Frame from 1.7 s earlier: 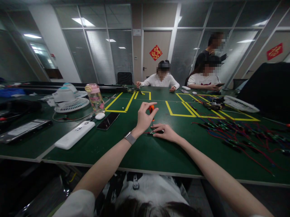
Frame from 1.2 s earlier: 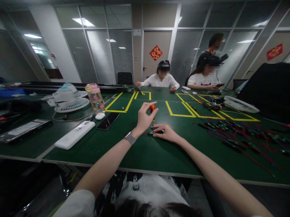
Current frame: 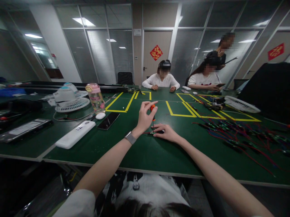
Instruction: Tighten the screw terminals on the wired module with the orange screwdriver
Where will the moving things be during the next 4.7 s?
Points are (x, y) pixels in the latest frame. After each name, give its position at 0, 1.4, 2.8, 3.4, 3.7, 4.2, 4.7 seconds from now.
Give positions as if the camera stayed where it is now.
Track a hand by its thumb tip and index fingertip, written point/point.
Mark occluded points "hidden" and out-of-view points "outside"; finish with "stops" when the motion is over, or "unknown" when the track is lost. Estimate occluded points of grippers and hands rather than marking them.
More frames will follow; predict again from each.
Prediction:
orange and black screwdriver: (153, 113) (153, 113) (143, 108) (142, 109) (134, 102) (153, 126) (153, 126)
left hand: (156, 108)/(157, 103) (156, 108)/(157, 103) (139, 100)/(137, 95) (136, 101)/(134, 98) (140, 99)/(139, 96) (154, 135)/(153, 132) (154, 135)/(151, 132)
right hand: (154, 136)/(152, 133) (154, 136)/(152, 133) (159, 121)/(155, 121) (156, 123)/(155, 123) (154, 126)/(153, 126) (155, 130)/(153, 132) (156, 136)/(152, 127)

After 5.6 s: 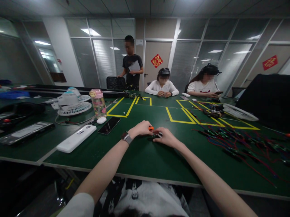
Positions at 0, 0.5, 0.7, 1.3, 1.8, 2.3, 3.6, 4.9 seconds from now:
orange and black screwdriver: (151, 129) (148, 122) (149, 123) (150, 124) (151, 124) (151, 125) (151, 118) (154, 120)
small module with red and blue wires: (156, 137) (164, 142) (195, 152) (221, 151) (216, 148) stops
left hand: (153, 135)/(150, 133) (151, 126)/(150, 127) (152, 127)/(152, 127) (153, 127)/(153, 127) (154, 128)/(154, 127) (155, 128)/(155, 127) (153, 110)/(153, 108) (158, 115)/(158, 112)
right hand: (154, 141)/(153, 134) (163, 145)/(162, 143) (192, 153)/(189, 152) (216, 150)/(217, 149) (211, 131)/(213, 127) (192, 115)/(193, 115) (155, 140)/(153, 138) (155, 141)/(154, 139)

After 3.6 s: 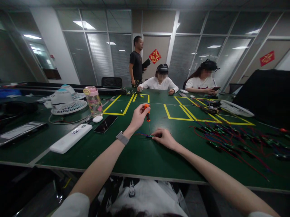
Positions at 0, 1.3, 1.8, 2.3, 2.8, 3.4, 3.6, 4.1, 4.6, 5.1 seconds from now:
orange and black screwdriver: (148, 116) (152, 118) (152, 117) (154, 119) (154, 120) (155, 120) (154, 119) (152, 120) stops
left hand: (150, 108)/(150, 106) (155, 113)/(155, 109) (156, 113)/(157, 109) (156, 113)/(161, 109) (160, 116)/(161, 113) (161, 116)/(162, 115) (158, 114)/(162, 112) (159, 115)/(159, 113) (157, 114)/(157, 112) (156, 113)/(157, 111)

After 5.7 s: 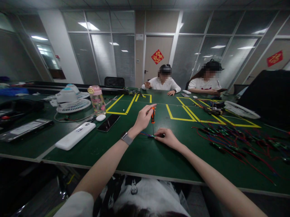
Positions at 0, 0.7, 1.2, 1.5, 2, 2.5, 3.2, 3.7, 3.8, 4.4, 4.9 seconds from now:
left hand: (154, 109)/(158, 105) (160, 113)/(160, 110) (158, 112)/(159, 109) (156, 110)/(160, 106) (155, 110)/(160, 105) (160, 113)/(164, 109) (158, 111)/(160, 108) (157, 112)/(160, 107) (159, 113)/(160, 110) (160, 113)/(159, 112) (159, 113)/(160, 109)

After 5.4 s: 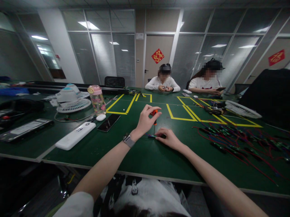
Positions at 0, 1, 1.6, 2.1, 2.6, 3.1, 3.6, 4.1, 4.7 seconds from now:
left hand: (159, 113)/(161, 109) (159, 112)/(159, 109) (158, 111)/(158, 108) (157, 111)/(157, 106) (157, 111)/(159, 107) (159, 115)/(160, 109) (160, 118)/(160, 111) (162, 120)/(163, 113) (158, 114)/(164, 107)

